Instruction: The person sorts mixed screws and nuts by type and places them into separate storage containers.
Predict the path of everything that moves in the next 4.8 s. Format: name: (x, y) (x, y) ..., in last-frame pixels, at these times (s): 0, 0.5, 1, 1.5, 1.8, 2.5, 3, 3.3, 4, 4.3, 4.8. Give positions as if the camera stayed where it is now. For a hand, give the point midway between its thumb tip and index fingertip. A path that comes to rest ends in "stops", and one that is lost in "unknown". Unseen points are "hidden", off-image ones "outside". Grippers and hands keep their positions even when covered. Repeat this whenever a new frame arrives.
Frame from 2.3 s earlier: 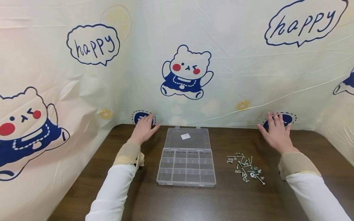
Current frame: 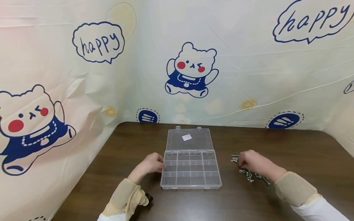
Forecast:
short silver screw: (240, 165) (237, 163) (218, 148) (209, 150) (212, 163) stops
short silver screw: hidden hidden hidden hidden hidden hidden hidden hidden (253, 174) (247, 165) (224, 150)
right hand: (235, 168) (233, 165) (214, 151) (206, 151) (208, 152) (231, 166) (248, 172) (252, 178) (252, 176) (244, 168) (222, 154)

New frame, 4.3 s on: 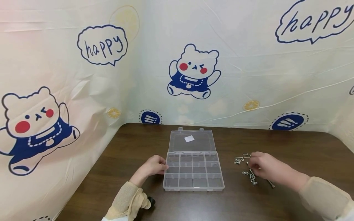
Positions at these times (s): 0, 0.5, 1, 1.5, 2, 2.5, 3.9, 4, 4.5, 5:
short silver screw: (250, 167) (227, 151) (213, 149) (211, 153) (215, 162) stops
short silver screw: hidden hidden hidden hidden hidden hidden (256, 169) (254, 168) (231, 151) (213, 151)
right hand: (247, 169) (225, 155) (209, 152) (209, 154) (228, 161) (249, 166) (252, 172) (251, 169) (228, 154) (209, 153)

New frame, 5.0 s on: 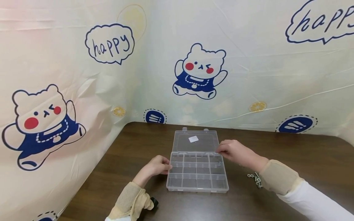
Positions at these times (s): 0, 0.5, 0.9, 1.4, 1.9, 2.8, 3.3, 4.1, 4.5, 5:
short silver screw: (217, 152) (217, 161) stops
silver screw: hidden hidden hidden (263, 170) (263, 170) (260, 168) (256, 155) (228, 146) (214, 150) (212, 160)
right hand: (214, 154) (215, 155) (228, 158) (247, 160) (258, 169) (258, 170) (252, 158) (225, 149) (211, 152) (215, 153)

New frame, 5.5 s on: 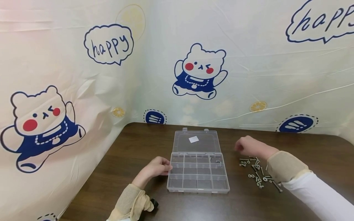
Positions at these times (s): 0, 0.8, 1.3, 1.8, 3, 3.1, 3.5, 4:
small silver screw: hidden (249, 156) (242, 154) (225, 153) (216, 163) stops
right hand: (234, 152) (247, 156) (238, 153) (222, 152) (230, 164) (232, 164) (233, 165) (234, 167)

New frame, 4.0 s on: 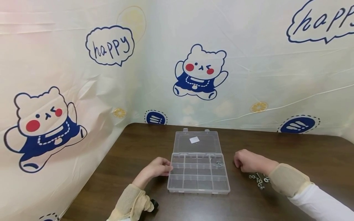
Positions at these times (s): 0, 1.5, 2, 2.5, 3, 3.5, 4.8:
silver hex nut: (238, 166) (222, 169) (221, 179) stops
silver hex nut: (251, 177) hidden hidden (248, 177) (244, 175) (228, 167) (215, 170)
right hand: (235, 167) (220, 171) (239, 175) (245, 178) (242, 177) (225, 170) (239, 176)

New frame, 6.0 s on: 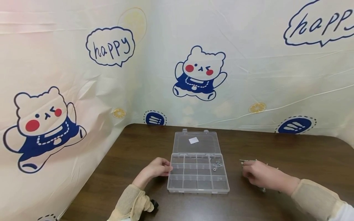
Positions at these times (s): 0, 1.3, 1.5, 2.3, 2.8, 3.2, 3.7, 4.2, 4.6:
silver hex nut: (246, 176) (218, 170) stops
silver hex nut: hidden (258, 185) (258, 185) (258, 185) (258, 185) (250, 183) (229, 165) (218, 163) (213, 174)
right hand: (242, 178) (230, 174) (238, 178) (254, 186) (255, 188) (247, 185) (225, 169) (216, 165) (229, 159)

